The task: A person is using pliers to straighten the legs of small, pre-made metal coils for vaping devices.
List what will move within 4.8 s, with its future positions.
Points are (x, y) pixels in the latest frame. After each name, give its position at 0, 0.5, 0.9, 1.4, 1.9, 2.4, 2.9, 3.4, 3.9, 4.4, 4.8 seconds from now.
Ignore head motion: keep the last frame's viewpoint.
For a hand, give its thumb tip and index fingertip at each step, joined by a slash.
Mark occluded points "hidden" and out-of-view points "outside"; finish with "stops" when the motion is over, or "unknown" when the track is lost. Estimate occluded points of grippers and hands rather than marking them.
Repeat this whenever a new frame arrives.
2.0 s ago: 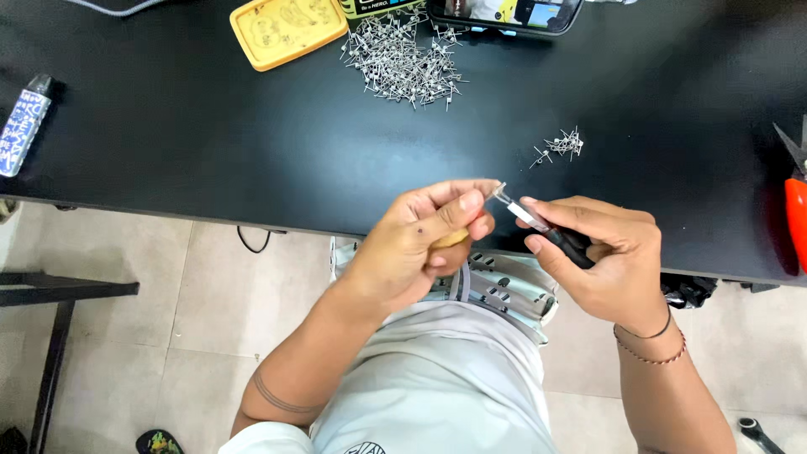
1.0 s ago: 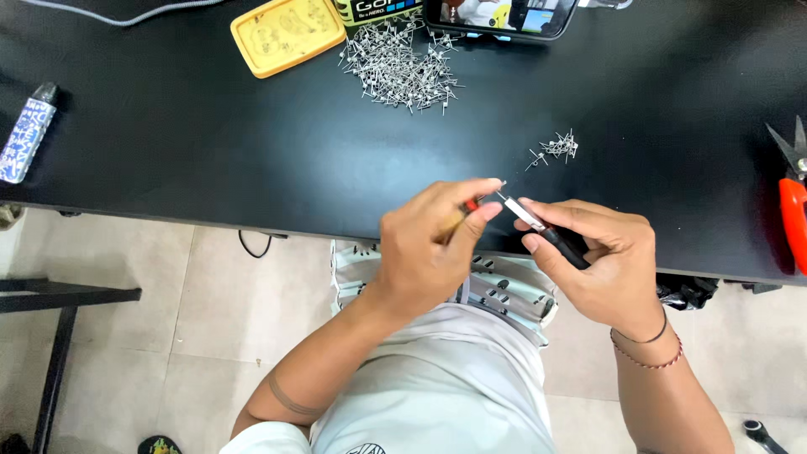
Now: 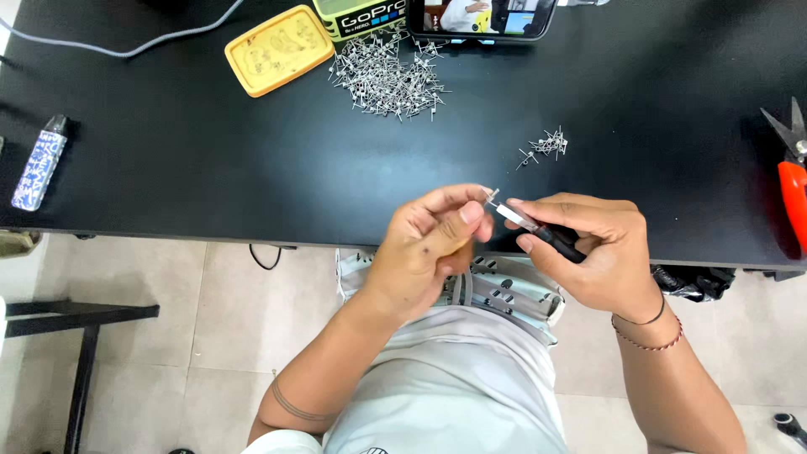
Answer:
black-handled flat-nose pliers: (540, 231) (548, 237) (592, 199) (553, 170) (587, 192) (577, 213) (572, 219) (560, 229) (569, 226) (557, 231) (550, 231)
coil rod tool with yellow wooden handle: (456, 236) (446, 223) (411, 185) (397, 185) (458, 236) (461, 233) (453, 230) (449, 232) (443, 227) (439, 225) (431, 226)
small metal coil: hidden hidden hidden hidden (520, 193) (518, 200) (511, 200) (505, 203) (497, 200) (489, 196) (477, 198)
left hand: (474, 211)/(488, 201) (481, 204)/(486, 196) (437, 162)/(420, 187) (426, 168)/(416, 137) (500, 225)/(506, 196) (502, 221)/(513, 197) (504, 214)/(513, 193) (492, 217)/(504, 200) (482, 207)/(493, 199) (477, 207)/(490, 193) (475, 211)/(471, 197)
right hand: (519, 235)/(515, 206) (529, 245)/(524, 209) (583, 199)/(578, 192) (541, 169)/(538, 164) (521, 198)/(537, 190) (513, 208)/(525, 194) (509, 210)/(519, 198) (504, 217)/(517, 205) (528, 222)/(534, 199) (519, 227)/(518, 201) (513, 238)/(524, 200)

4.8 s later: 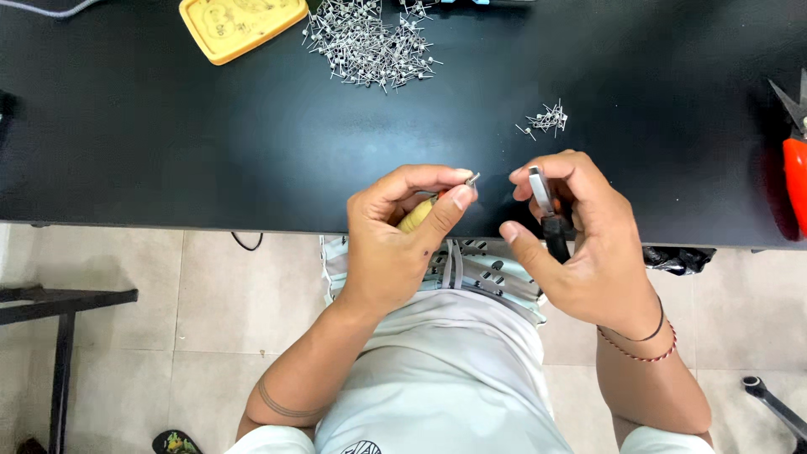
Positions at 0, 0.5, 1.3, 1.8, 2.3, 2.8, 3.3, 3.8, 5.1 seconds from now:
black-handled flat-nose pliers: (550, 217) (538, 211) (531, 222) (529, 226) (528, 220) (529, 225) (526, 226) (523, 227) (520, 222)
coil rod tool with yellow wooden handle: (420, 213) (420, 215) (429, 233) (417, 212) (405, 214) (415, 224) (414, 222) stops
left hand: (468, 196)/(464, 181) (471, 200)/(462, 186) (456, 194)/(470, 166) (457, 192)/(456, 149) (452, 191)/(441, 165) (463, 208)/(468, 182) (462, 201)/(462, 187) (458, 193)/(466, 220) (453, 201)/(459, 180)
right hand: (509, 225)/(522, 184) (521, 218)/(512, 173) (512, 222)/(507, 188) (509, 221)/(505, 191) (508, 219)/(505, 187) (508, 221)/(507, 189) (507, 222)/(503, 190) (500, 229)/(498, 195) (501, 220)/(499, 185)

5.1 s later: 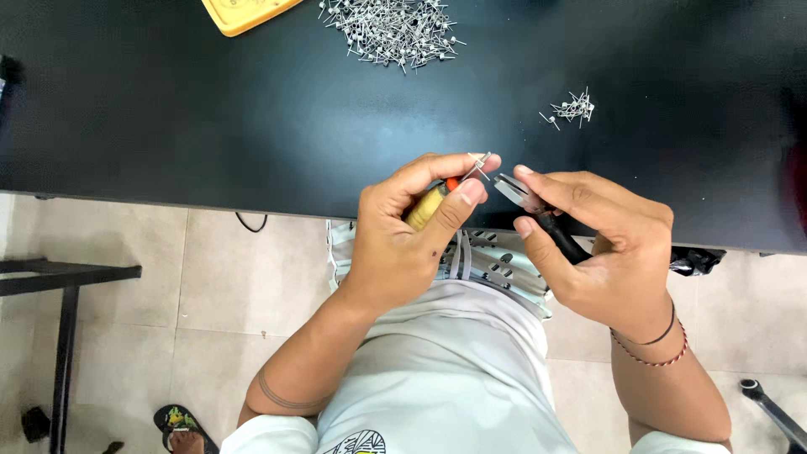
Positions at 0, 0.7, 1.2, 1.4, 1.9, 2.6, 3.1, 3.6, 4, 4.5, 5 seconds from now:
black-handled flat-nose pliers: (542, 214) (535, 212) (534, 218) (532, 218) (533, 218) (540, 220) (532, 220) (535, 223) (533, 229) (539, 233) (543, 234)
coil rod tool with yellow wooden handle: (427, 206) (429, 202) (430, 196) (426, 204) (428, 208) (440, 206) (424, 209) (416, 201) (409, 196) (412, 209) (422, 210)
left hand: (475, 189)/(481, 168) (474, 177)/(479, 151) (461, 165)/(464, 135) (458, 162)/(469, 144) (450, 164)/(463, 158) (477, 179)/(478, 164) (459, 165)/(463, 155) (458, 179)/(458, 151) (448, 173)/(434, 156) (459, 199)/(469, 173) (465, 191)/(465, 170)
right hand: (521, 211)/(522, 174) (511, 216)/(513, 178) (514, 223)/(510, 185) (510, 223)/(507, 187) (512, 225)/(512, 189) (520, 224)/(515, 189) (512, 225)/(509, 189) (514, 228)/(512, 191) (514, 234)/(513, 199) (519, 236)/(519, 201) (522, 237)/(522, 202)

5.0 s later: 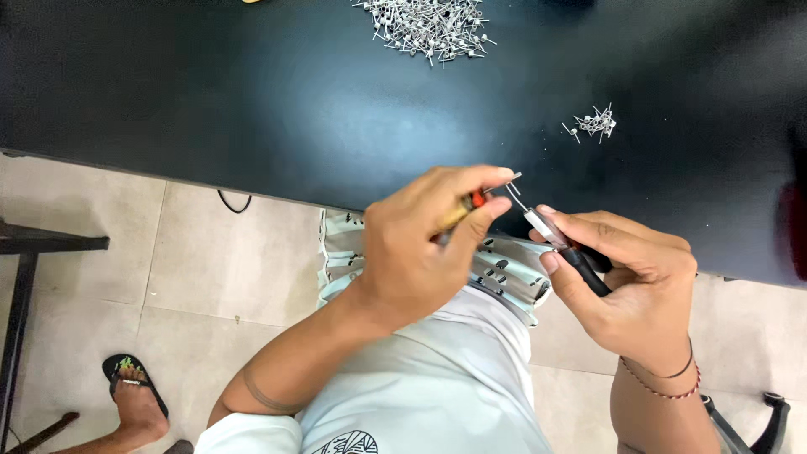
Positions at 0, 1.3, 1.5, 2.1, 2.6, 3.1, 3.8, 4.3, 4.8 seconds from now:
black-handled flat-nose pliers: (566, 250) (563, 244) (561, 239) (566, 240) (570, 242) (572, 239) (578, 244) (599, 251) (598, 253)
coil rod tool with yellow wooden handle: (454, 214) (456, 204) (454, 212) (452, 213) (475, 220) (470, 219) stops
small metal coil: (511, 185) (512, 180) (509, 185) (514, 189) (523, 191) stops
left hand: (502, 199)/(505, 177) (471, 183)/(512, 184) (505, 202)/(507, 176) (505, 209)/(507, 185) (518, 208)/(519, 187) (524, 204)/(527, 191) (522, 199)/(527, 193) (515, 193)/(528, 187) (523, 201)/(506, 177)
right hand: (543, 250)/(547, 215) (541, 244)/(538, 210) (540, 242)/(540, 207) (541, 240)/(538, 206) (546, 242)/(546, 208) (547, 242)/(547, 205) (551, 245)/(548, 210) (572, 253)/(574, 214) (570, 253)/(571, 216)

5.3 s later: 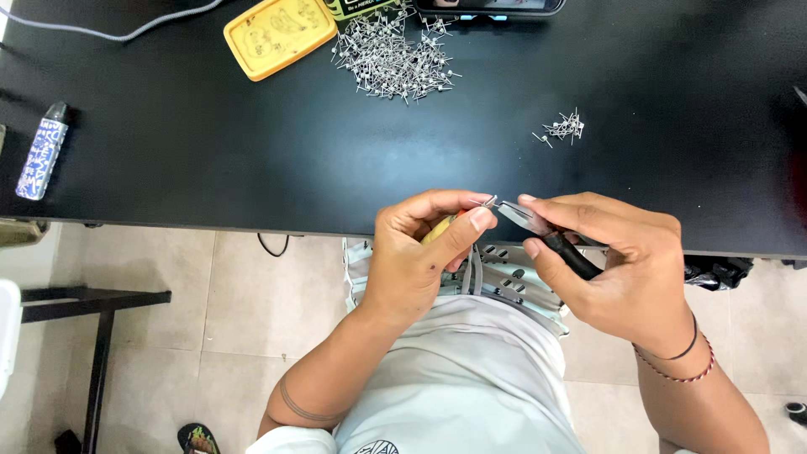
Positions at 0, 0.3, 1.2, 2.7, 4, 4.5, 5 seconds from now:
black-handled flat-nose pliers: (551, 235) (545, 238) (560, 343) (536, 311) (604, 191) (565, 144) (582, 205)
coil rod tool with yellow wooden handle: (440, 228) (434, 231) (435, 330) (422, 292) (385, 144) (417, 204) (453, 229)
small metal coil: (488, 203) (488, 205) (465, 352) (467, 297) hidden hidden hidden
small metal coil: (543, 137) (543, 137) (543, 137) (543, 137) (543, 137) (537, 163) (530, 193)
left hand: (482, 216)/(486, 203) (476, 211)/(488, 219) (463, 346)/(479, 328) (453, 292)/(463, 285) (405, 123)/(362, 49) (457, 196)/(451, 154) (500, 219)/(500, 187)
right hand: (528, 239)/(522, 203) (522, 241)/(518, 208) (537, 328)/(536, 304) (513, 292)/(509, 276) (591, 191)/(594, 192) (551, 141)/(559, 148) (526, 195)/(537, 196)

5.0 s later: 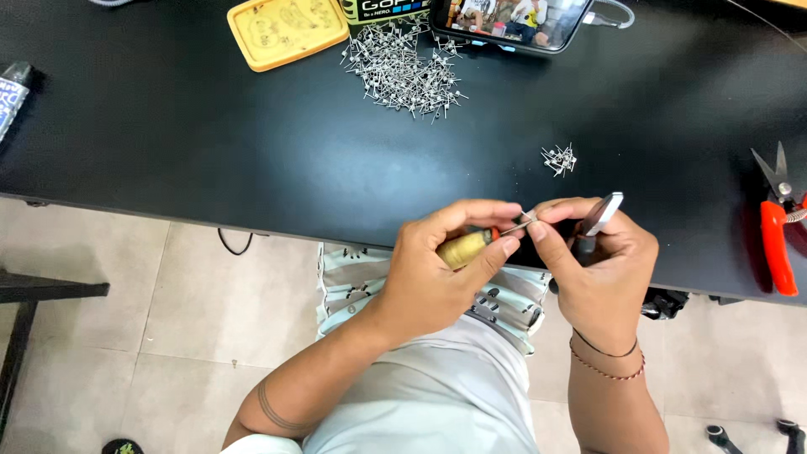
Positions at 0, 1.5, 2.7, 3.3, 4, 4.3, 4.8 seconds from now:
black-handled flat-nose pliers: (586, 236) (543, 250) (535, 245) (530, 246) (537, 249) stops
coil rod tool with yellow wooden handle: (465, 247) (437, 223) (443, 228) (444, 214) (439, 227) (438, 233) (435, 233)
small metal coil: (530, 218) (503, 204) (505, 196) (487, 184) (498, 201) (495, 212) (498, 211)
left hand: (514, 242)/(515, 211) (485, 208)/(483, 219) (491, 220)/(499, 193) (470, 192)/(475, 183) (481, 208)/(491, 198) (469, 219)/(486, 209) (481, 222)/(491, 211)
right hand: (533, 220)/(544, 222) (522, 255)/(523, 214) (511, 244)/(515, 209) (511, 251)/(508, 214) (516, 254)/(510, 220) stops

